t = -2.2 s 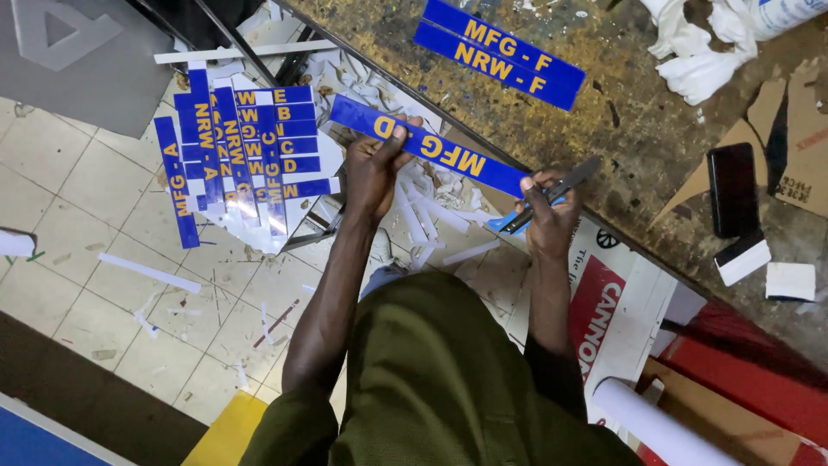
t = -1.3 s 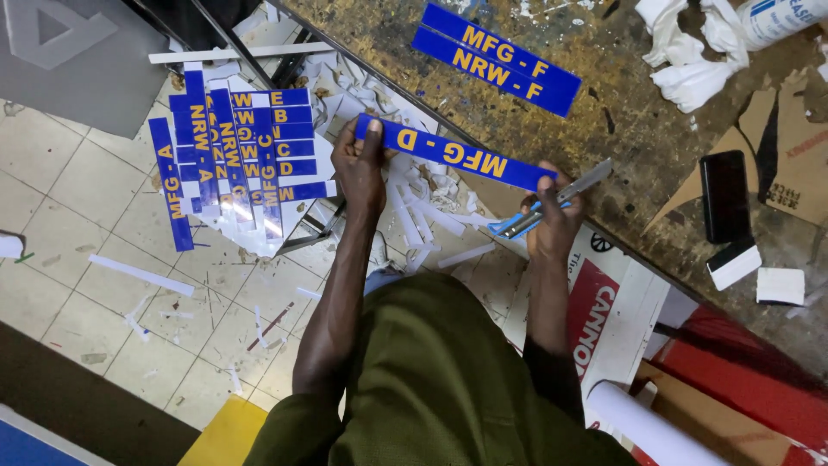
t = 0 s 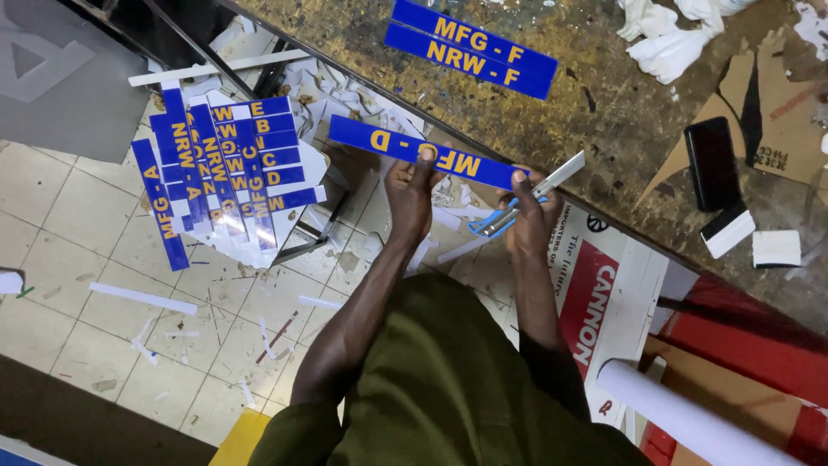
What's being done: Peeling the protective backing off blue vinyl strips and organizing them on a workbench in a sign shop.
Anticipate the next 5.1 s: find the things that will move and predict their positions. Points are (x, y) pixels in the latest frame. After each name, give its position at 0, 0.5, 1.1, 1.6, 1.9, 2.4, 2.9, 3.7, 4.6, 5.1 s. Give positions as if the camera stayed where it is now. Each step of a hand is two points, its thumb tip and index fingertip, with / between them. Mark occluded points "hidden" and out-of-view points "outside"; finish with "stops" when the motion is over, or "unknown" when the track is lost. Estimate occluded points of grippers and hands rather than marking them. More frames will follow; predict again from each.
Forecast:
blue MFG - D strip: (428, 154) (423, 163) (399, 152) (412, 120) (471, 119) (515, 158) (465, 152) (438, 156) stops
blue utility knife: (528, 197) (524, 200) (498, 200) (493, 214) (517, 188) (523, 190) (550, 203) (526, 204) stops
left hand: (432, 146)/(437, 145) (388, 138)/(385, 140) (358, 131)/(374, 121) (469, 169)/(473, 161) (466, 192)/(462, 197) (429, 155)/(429, 173) (354, 123)/(379, 135) (382, 125)/(367, 116) (332, 126)/(345, 129) (381, 126)/(380, 126)
right hand: (519, 172)/(514, 174) (513, 177)/(511, 174) (486, 177)/(486, 177) (480, 185)/(479, 183) (501, 163)/(502, 147) (516, 157)/(523, 171) (560, 170)/(553, 179) (531, 169)/(521, 177) (531, 170)/(522, 176) (524, 173)/(514, 180)

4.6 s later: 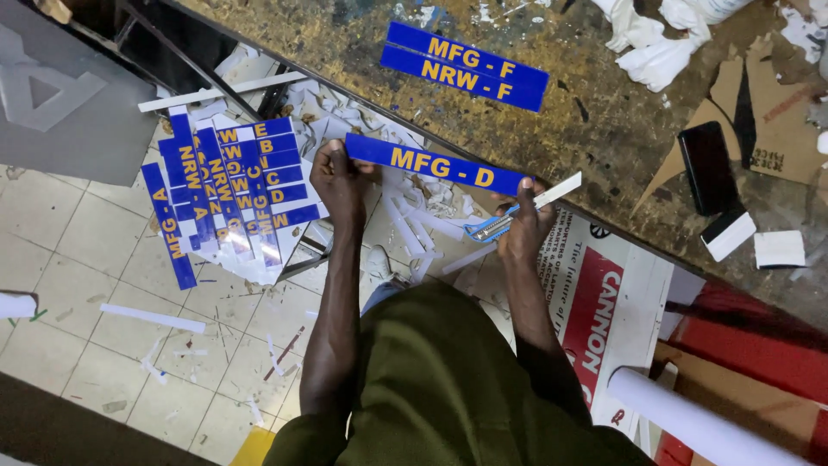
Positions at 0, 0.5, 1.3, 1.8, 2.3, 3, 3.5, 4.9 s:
blue MFG - D strip: (440, 166) (432, 168) (429, 176) (447, 177) (472, 162) (535, 183) (470, 143) (460, 78)
blue utility knife: (524, 208) (518, 210) (515, 216) (534, 211) (558, 204) (619, 205) (589, 188) (500, 149)
left hand: (333, 142)/(345, 144) (380, 140)/(379, 141) (452, 158)/(441, 158) (360, 137)/(359, 140) (483, 182)/(479, 165) (558, 187)/(554, 199) (482, 145)/(480, 149) (438, 111)/(447, 94)
right hand: (527, 178)/(519, 185) (520, 182)/(511, 189) (516, 187)/(508, 193) (536, 182)/(525, 188) (567, 177)/(562, 180) (609, 173)/(613, 180) (602, 156)/(576, 159) (494, 125)/(477, 130)

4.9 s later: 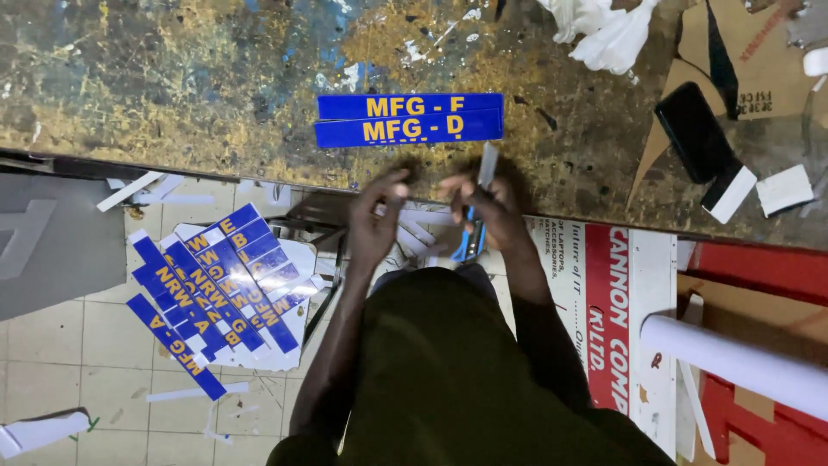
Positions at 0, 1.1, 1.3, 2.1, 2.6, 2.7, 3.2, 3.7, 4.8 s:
blue MFG - C strip: (252, 291) (252, 291) (252, 291) (252, 291) (266, 283) (267, 286) (314, 299) (428, 300) (486, 310)
blue utility knife: (477, 203) (437, 230) (448, 257) (322, 328) (313, 323) (309, 319) (362, 311) (477, 286) (528, 219)
left hand: (402, 189)/(406, 171) (445, 264)/(453, 259) (460, 287)/(439, 260) (291, 334)/(277, 334) (295, 328)/(286, 322) (295, 331)/(283, 325) (281, 322)/(274, 293) (409, 261)/(422, 275) (519, 247)/(522, 275)
right hand: (464, 184)/(448, 186) (427, 251)/(422, 223) (437, 282)/(430, 263) (298, 344)/(301, 329) (284, 327)/(290, 319) (277, 325)/(288, 313) (337, 332)/(336, 307) (470, 280)/(473, 283) (547, 212)/(493, 186)

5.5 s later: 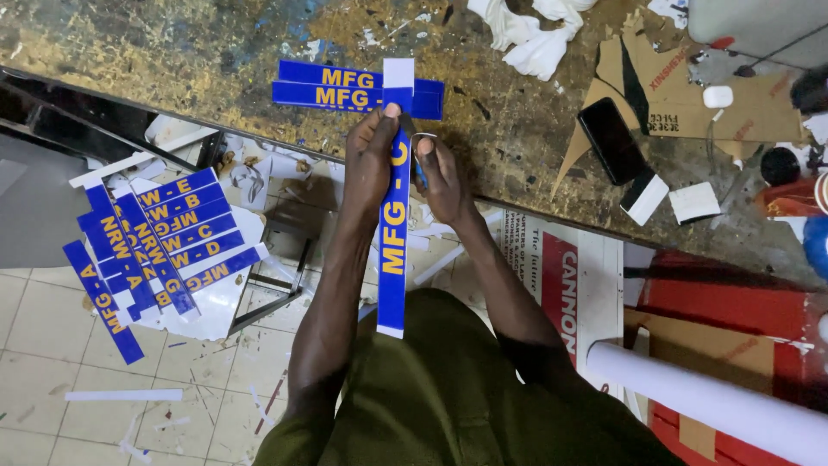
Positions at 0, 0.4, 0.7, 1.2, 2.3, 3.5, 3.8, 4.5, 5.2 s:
blue MFG - C strip: (395, 201) (375, 178) (378, 176) (385, 152) (391, 188) (379, 160) (380, 152) (384, 136) (394, 143)
blue utility knife: (415, 155) (400, 211) (408, 216) (418, 205) (423, 149) (403, 205) (411, 227) (427, 194) (417, 173)
left hand: (389, 110)/(402, 134) (356, 92)/(372, 115) (353, 93)/(373, 102) (357, 129)/(366, 161) (385, 169)/(394, 193) (365, 138)/(379, 161) (367, 130)/(378, 148) (387, 184)/(390, 191) (393, 168)/(401, 179)
right hand: (422, 138)/(402, 162) (400, 189)/(393, 219) (409, 193)/(414, 210) (393, 193)/(397, 175) (428, 127)/(413, 148) (405, 190)/(393, 217) (400, 201)/(399, 206) (440, 173)/(424, 183) (425, 158)/(418, 176)

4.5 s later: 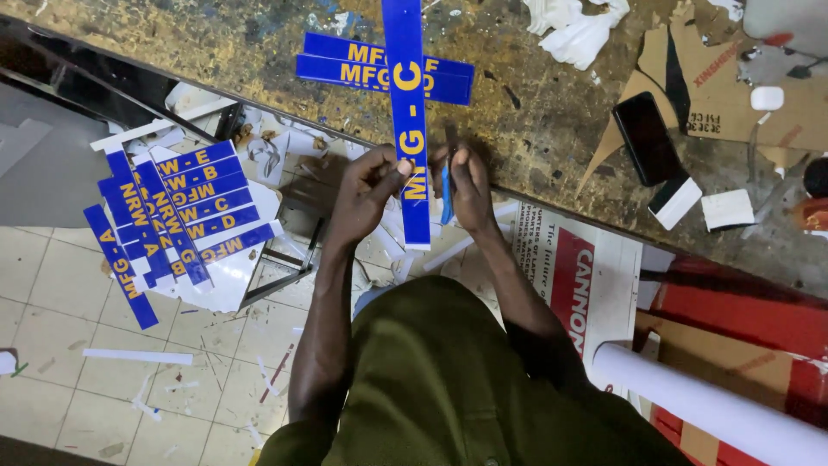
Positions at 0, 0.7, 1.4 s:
blue MFG - C strip: (409, 114) (419, 121) (394, 103)
blue utility knife: (448, 177) (440, 155) (431, 186)
left hand: (408, 164)/(411, 172) (417, 148)/(424, 160) (396, 125)/(401, 138)
right hand: (463, 156)/(446, 166) (450, 140)/(440, 158) (437, 167)/(427, 195)

